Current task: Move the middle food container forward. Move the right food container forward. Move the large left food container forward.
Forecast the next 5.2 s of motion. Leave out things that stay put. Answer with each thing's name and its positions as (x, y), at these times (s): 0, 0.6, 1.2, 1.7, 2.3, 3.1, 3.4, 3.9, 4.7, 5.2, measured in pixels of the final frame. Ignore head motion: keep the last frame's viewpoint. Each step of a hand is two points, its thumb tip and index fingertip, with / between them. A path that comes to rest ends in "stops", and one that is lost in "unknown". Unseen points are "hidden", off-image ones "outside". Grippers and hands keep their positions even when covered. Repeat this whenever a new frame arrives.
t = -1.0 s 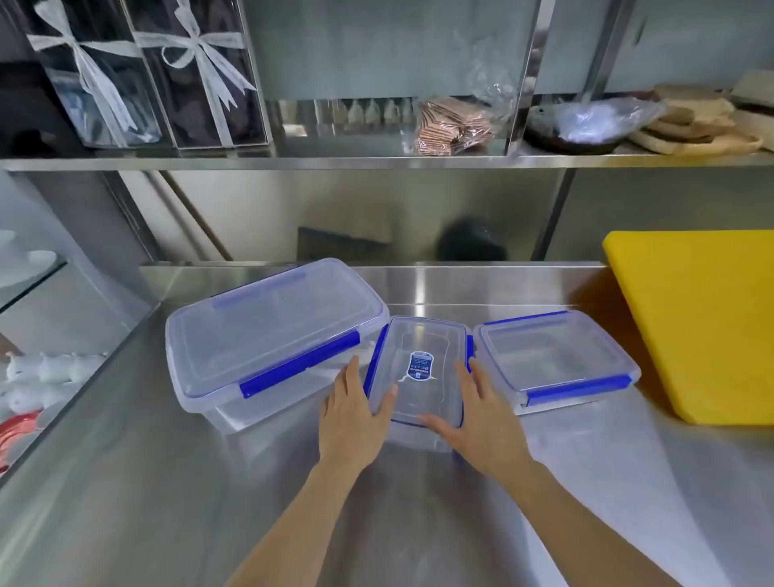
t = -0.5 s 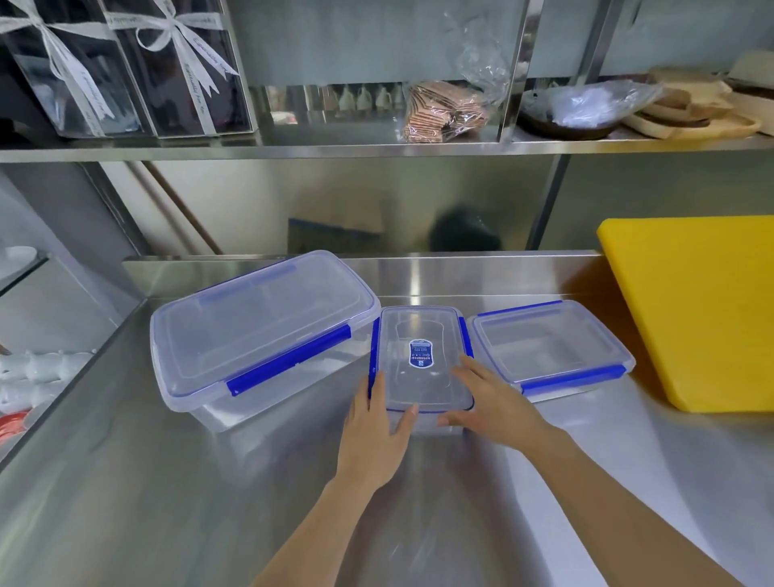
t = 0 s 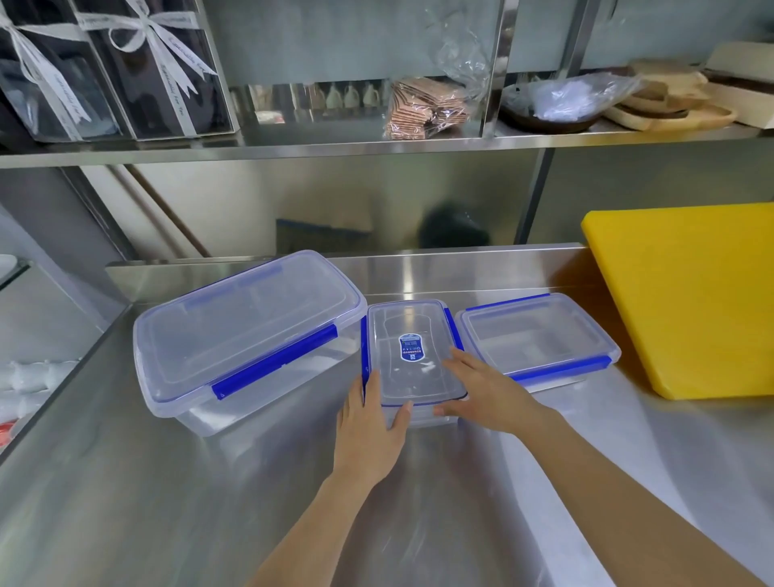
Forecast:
small plain clear food container with blue clips: (537, 340) (537, 340) (525, 340) (527, 346) (542, 343) (558, 342) stops
large clear food container with blue clips: (249, 338) (249, 338) (249, 338) (249, 338) (249, 338) (249, 338) (249, 338) (259, 335) (260, 342) (240, 351)
left hand: (410, 401)/(376, 364) (525, 370)/(510, 354) (530, 347)/(520, 375) (524, 347)/(491, 364) (514, 342)/(501, 325) (481, 290)/(454, 270) (332, 297)/(305, 274) (192, 344)/(162, 319) (158, 340)/(145, 318) (165, 352)/(153, 335)
right hand: (432, 408)/(433, 351) (521, 331)/(536, 303) (549, 333)/(552, 309) (569, 310)/(578, 302) (565, 338)/(575, 326) (497, 284)/(509, 267) (368, 318)/(395, 289) (289, 328)/(339, 300) (240, 357)/(291, 342) (252, 354)/(280, 331)

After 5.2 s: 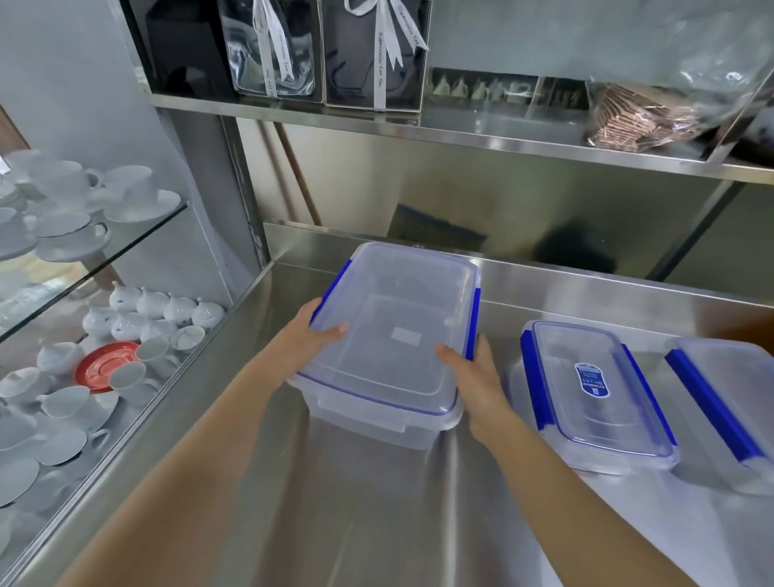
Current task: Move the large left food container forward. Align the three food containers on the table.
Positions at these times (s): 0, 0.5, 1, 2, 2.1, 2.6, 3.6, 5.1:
small clear food container with blue label: (594, 395) (594, 395) (594, 395) (593, 367) (592, 361) (589, 352) stops
small plain clear food container with blue clips: (734, 408) (734, 408) (734, 408) (734, 408) (734, 408) (734, 408) (769, 392) outside
left hand: (346, 323)/(324, 302) (354, 330)/(336, 307) (474, 306)/(468, 284) (579, 399)/(555, 358) (577, 391)/(553, 351) (597, 367)/(576, 334) outside/(722, 381) (583, 354)/(540, 324)
right hand: (433, 347)/(455, 328) (437, 344)/(461, 333) (537, 346)/(543, 343) (597, 402)/(618, 373) (602, 394)/(616, 367) (651, 379)/(663, 369) outside (648, 379)/(652, 358)

